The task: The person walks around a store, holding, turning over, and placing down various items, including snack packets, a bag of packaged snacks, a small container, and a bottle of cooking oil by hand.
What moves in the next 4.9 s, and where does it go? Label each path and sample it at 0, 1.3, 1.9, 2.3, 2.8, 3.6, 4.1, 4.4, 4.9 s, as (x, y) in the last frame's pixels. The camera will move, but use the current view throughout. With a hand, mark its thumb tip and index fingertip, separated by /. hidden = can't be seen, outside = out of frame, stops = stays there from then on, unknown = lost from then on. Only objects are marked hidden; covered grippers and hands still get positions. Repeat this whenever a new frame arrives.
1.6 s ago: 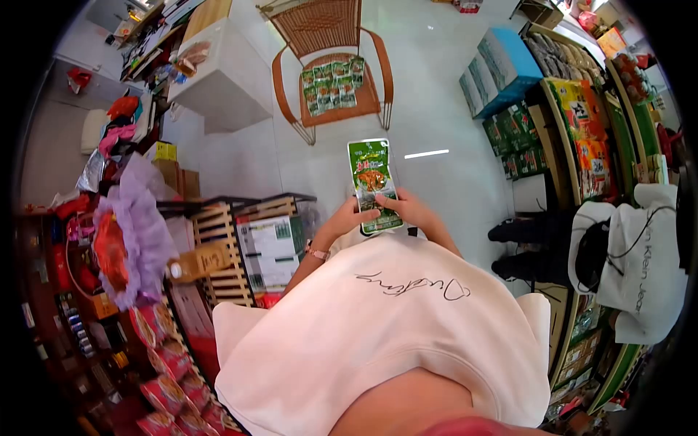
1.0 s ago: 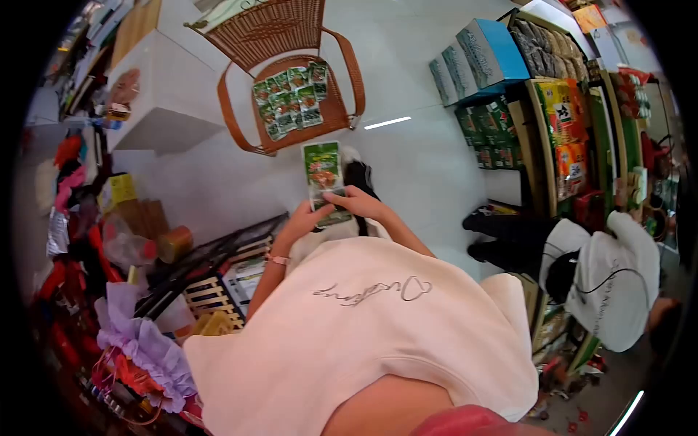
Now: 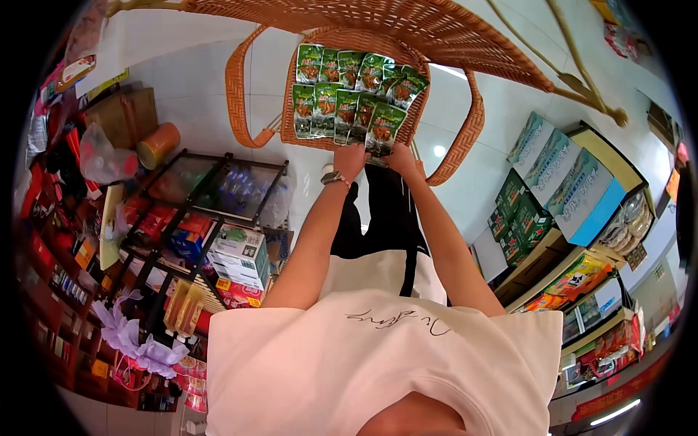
green snack packet: (384, 130) (359, 224) hidden hidden hidden hidden hidden hidden hidden
left hand: (367, 154)/(359, 153) (347, 296)/(349, 290) (385, 303)/(388, 299) (332, 330)/(333, 326) (362, 317)/(364, 313) (328, 344)/(328, 341) (332, 350)/(332, 347) (326, 354)/(326, 352) (327, 359)/(327, 357)
right hand: (381, 161)/(392, 157) (356, 246)/(359, 241) (325, 260)/(327, 255) (279, 303)/(281, 298) (266, 328)/(258, 325) (289, 346)/(290, 343) (288, 420)/(293, 420) (288, 420)/(292, 420) (302, 417)/(305, 417)

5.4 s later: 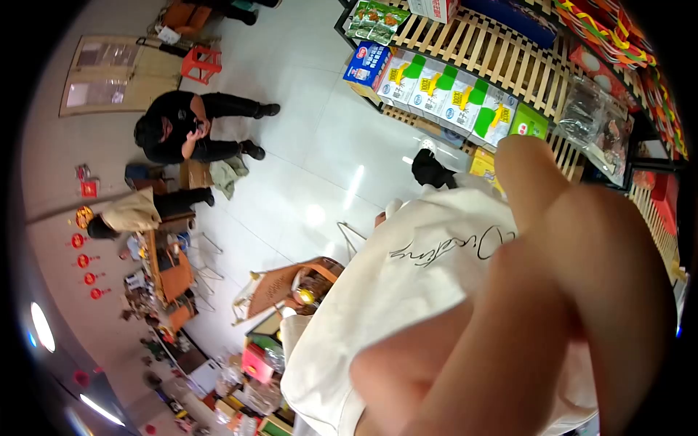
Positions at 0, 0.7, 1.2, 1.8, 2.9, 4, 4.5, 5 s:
green snack packet: (389, 25) (389, 25) (389, 25) (382, 42) (497, 295) (596, 343) (610, 371) (606, 381)
left hand: (383, 210)/(387, 210) (348, 97)/(352, 99) (376, 44)/(378, 48) (370, 43)/(375, 50) (482, 286)/(476, 276) (598, 352)/(593, 349) (611, 377)/(607, 374) (611, 384)/(606, 382)
right hand: (573, 388)/(534, 402) outside (383, 41)/(398, 54) (374, 50)/(373, 53) (478, 302)/(474, 287) (590, 349)/(582, 340) (612, 376)/(612, 366) (609, 385)/(609, 377)

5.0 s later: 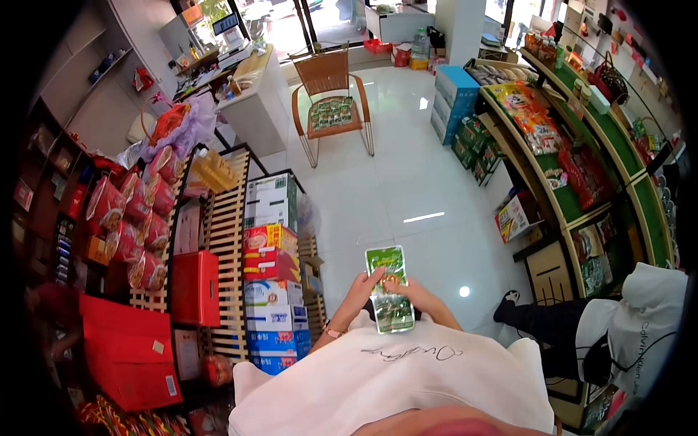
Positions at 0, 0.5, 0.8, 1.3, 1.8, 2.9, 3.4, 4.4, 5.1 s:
green snack packet: (389, 288) (358, 209) (333, 174) (324, 153) (313, 116) (303, 77) (305, 92) (336, 113) (339, 114)
left hand: (383, 269)/(391, 276) (347, 182)/(352, 195) (321, 150)/(325, 160) (309, 124)/(314, 132) (299, 92)/(304, 100) (296, 62)/(298, 64) (301, 74)/(301, 77) (333, 96)/(328, 97) (310, 88)/(310, 93)
right hand: (387, 285)/(382, 279) (351, 188)/(347, 197) (325, 150)/(324, 159) (321, 124)/(314, 137) (305, 94)/(303, 100) (294, 55)/(295, 60) (302, 78)/(303, 84) (337, 103)/(340, 105) (360, 101)/(362, 103)

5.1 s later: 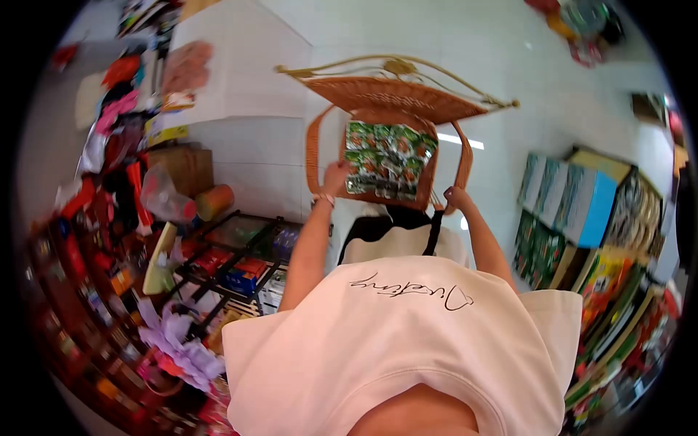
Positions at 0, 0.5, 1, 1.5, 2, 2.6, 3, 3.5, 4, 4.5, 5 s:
left hand: (350, 163)/(347, 167) (338, 274)/(341, 272) (396, 345)/(397, 340) (395, 368)/(395, 364) (394, 380)/(396, 376) (384, 384)/(386, 381) (365, 401)/(367, 397) (367, 398)/(368, 396) (361, 414)/(361, 411) (371, 413)/(371, 412) (350, 428)/(349, 426)
right hand: (443, 198)/(446, 196) (391, 193)/(392, 192) (374, 283)/(376, 277) (348, 309)/(347, 304) (306, 381)/(303, 378) (308, 378)/(299, 376) (308, 381)/(301, 378) (309, 391)/(308, 386) (317, 411)/(317, 408) (323, 410)/(323, 408) (325, 417)/(325, 415)

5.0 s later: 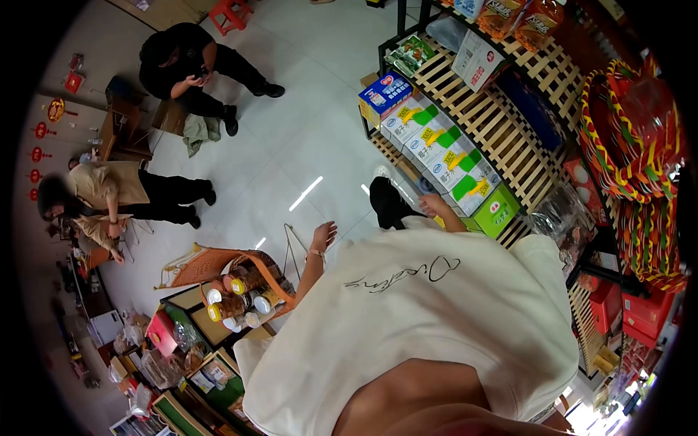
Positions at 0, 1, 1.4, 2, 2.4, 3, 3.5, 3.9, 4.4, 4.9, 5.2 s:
green snack packet: (416, 54) (416, 54) (413, 61) (424, 159) (421, 265) (478, 332) (526, 372) (538, 384) (549, 410) (559, 419) (562, 424)
left hand: (328, 222)/(333, 221) (398, 59)/(397, 62) (408, 63)/(404, 65) (414, 151)/(413, 149) (419, 245)/(416, 244) (476, 327)/(469, 325) (527, 369)/(520, 366) (538, 380)/(532, 377) (550, 408)/(546, 406) (560, 419)/(557, 416) (563, 423)/(560, 422)
right hand: (419, 197)/(420, 200) (427, 96)/(423, 97) (407, 133)/(404, 133) (415, 182)/(410, 163) (405, 266)/(409, 255) (474, 334)/(472, 323) (523, 374)/(521, 364) (538, 391)/(537, 383) (548, 413)/(545, 410) (557, 421)/(554, 420) (561, 427)/(560, 424)

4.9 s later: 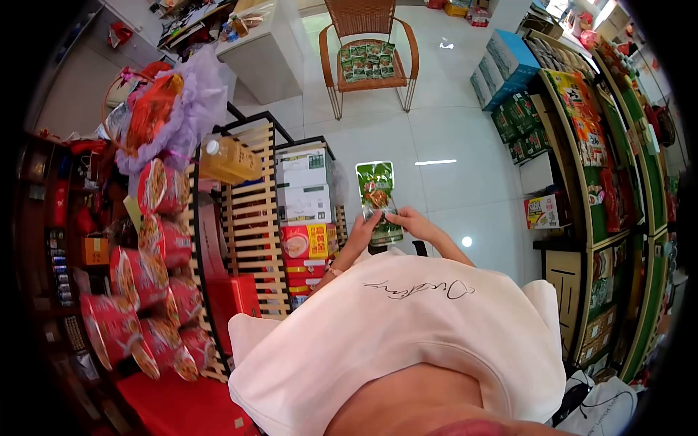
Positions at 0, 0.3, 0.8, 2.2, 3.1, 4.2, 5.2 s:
green snack packet: (378, 201) (369, 135) (378, 79) (360, 52) (362, 49) hidden hidden
left hand: (378, 212)/(382, 217) (368, 144)/(372, 152) (377, 83)/(378, 90) (357, 55)/(354, 58) (334, 50)/(334, 54) (412, 158)/(411, 159) (456, 252)/(455, 253)
right hand: (388, 216)/(394, 229) (378, 145)/(377, 158) (383, 83)/(386, 94) (362, 58)/(369, 63) (378, 56)/(381, 59) (343, 96)/(346, 96) (355, 243)/(354, 241)

